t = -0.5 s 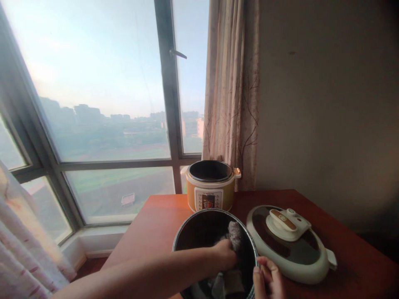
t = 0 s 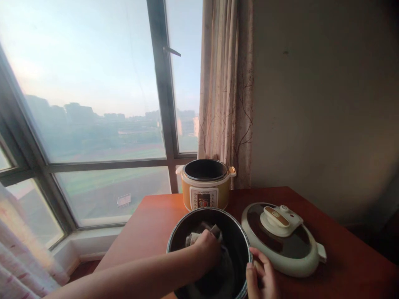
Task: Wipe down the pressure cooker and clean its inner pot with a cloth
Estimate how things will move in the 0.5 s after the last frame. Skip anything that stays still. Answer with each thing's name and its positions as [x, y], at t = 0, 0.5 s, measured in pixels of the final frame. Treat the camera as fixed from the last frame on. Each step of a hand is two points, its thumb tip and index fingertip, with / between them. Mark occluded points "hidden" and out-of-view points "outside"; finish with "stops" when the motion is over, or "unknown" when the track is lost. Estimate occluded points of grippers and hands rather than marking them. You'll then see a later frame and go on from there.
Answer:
gray cloth: [215, 253] [214, 271]
left hand: [208, 262]/[211, 261] [207, 286]/[208, 281]

